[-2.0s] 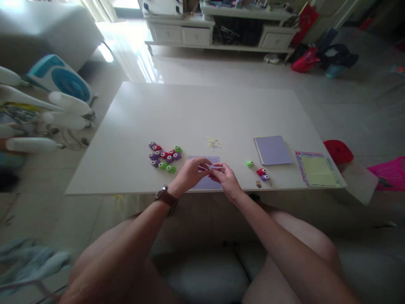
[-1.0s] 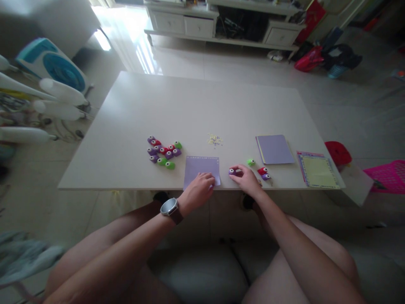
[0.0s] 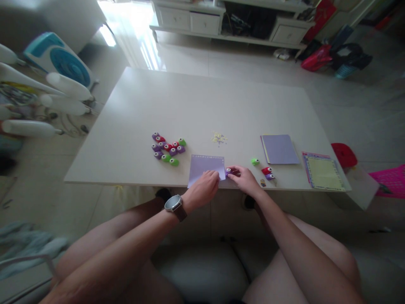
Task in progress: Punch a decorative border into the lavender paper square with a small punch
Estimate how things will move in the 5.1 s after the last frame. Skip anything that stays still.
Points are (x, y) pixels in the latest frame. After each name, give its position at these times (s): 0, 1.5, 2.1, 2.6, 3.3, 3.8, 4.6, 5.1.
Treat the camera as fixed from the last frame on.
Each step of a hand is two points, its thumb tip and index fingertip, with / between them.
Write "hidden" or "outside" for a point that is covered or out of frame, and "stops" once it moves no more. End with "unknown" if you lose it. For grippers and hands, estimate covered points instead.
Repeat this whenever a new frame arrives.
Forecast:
lavender paper square: (206, 171) (208, 179) stops
left hand: (218, 181)/(220, 184) (216, 188)/(221, 177) (216, 188)/(221, 180) (216, 188)/(222, 179) (217, 184)/(222, 179) (221, 175)/(220, 175) (219, 171)/(217, 173) (216, 173)/(217, 172)

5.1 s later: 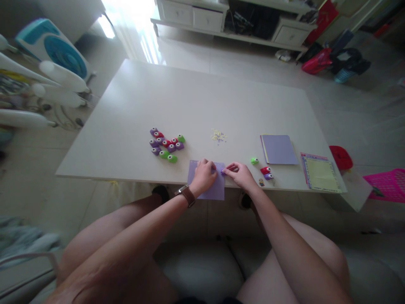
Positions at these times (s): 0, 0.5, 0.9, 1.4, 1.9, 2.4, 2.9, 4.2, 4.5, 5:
lavender paper square: (206, 180) (207, 179) (206, 179) (206, 180) (205, 180) (206, 180) (206, 179) (204, 176) (205, 173) (210, 161)
small purple craft punch: (225, 172) (224, 172) (226, 171) (226, 171) (228, 171) (231, 172) (239, 169) (236, 169) (237, 169) hidden
left hand: (215, 172)/(215, 171) (222, 167)/(216, 171) (224, 168)/(215, 170) (223, 168)/(215, 170) (215, 164)/(214, 170) (213, 171)/(215, 170) (214, 176)/(216, 173) (213, 181)/(217, 173) (214, 181)/(217, 168) (218, 172)/(220, 159)
right hand: (222, 170)/(226, 170) (222, 169)/(225, 170) (222, 170)/(226, 170) (221, 171)/(226, 170) (227, 170)/(230, 171) (229, 175)/(228, 171) (237, 171)/(236, 169) (233, 169)/(228, 161) (234, 169)/(230, 166) (229, 175)/(226, 172)

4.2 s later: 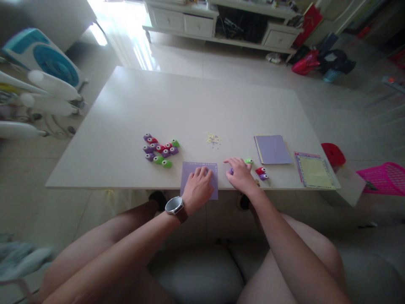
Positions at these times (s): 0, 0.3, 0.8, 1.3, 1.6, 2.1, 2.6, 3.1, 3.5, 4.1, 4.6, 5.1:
lavender paper square: (200, 180) (201, 176) (206, 165) (206, 161) (206, 165) (207, 168) (207, 161) (213, 173) (211, 177) (204, 159) (205, 142) (210, 168)
small purple craft punch: (232, 171) (232, 171) hidden hidden hidden hidden hidden hidden (230, 173) (240, 170) stops
left hand: (209, 185)/(212, 176) (210, 184)/(212, 171) (213, 175)/(216, 162) (214, 172)/(214, 158) (213, 178)/(215, 163) (213, 177)/(216, 165) (214, 171)/(216, 158) (215, 180)/(220, 167) (212, 183)/(216, 169) (204, 172)/(213, 169) (197, 156)/(205, 147) (214, 185)/(219, 179)
right hand: (229, 171)/(223, 163) (229, 171)/(225, 168) (224, 177)/(221, 175) (224, 178)/(221, 177) (224, 178)/(222, 175) (225, 178)/(222, 176) (224, 179)/(222, 175) (224, 179)/(221, 176) (231, 176)/(226, 174) (243, 169)/(238, 170) stops

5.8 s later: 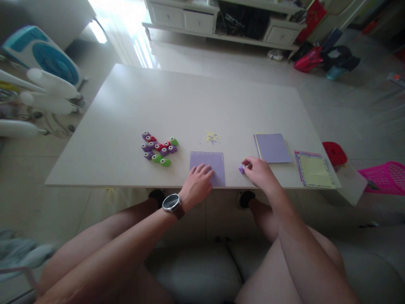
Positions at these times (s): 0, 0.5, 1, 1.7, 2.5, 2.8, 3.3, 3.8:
small purple craft punch: (243, 169) (247, 167) (250, 165) stops
left hand: (210, 182)/(215, 173) (210, 182)/(215, 172) (212, 190)/(214, 173) stops
right hand: (244, 167)/(240, 165) (235, 170)/(234, 168) (218, 192)/(219, 170) (221, 188)/(219, 170) stops

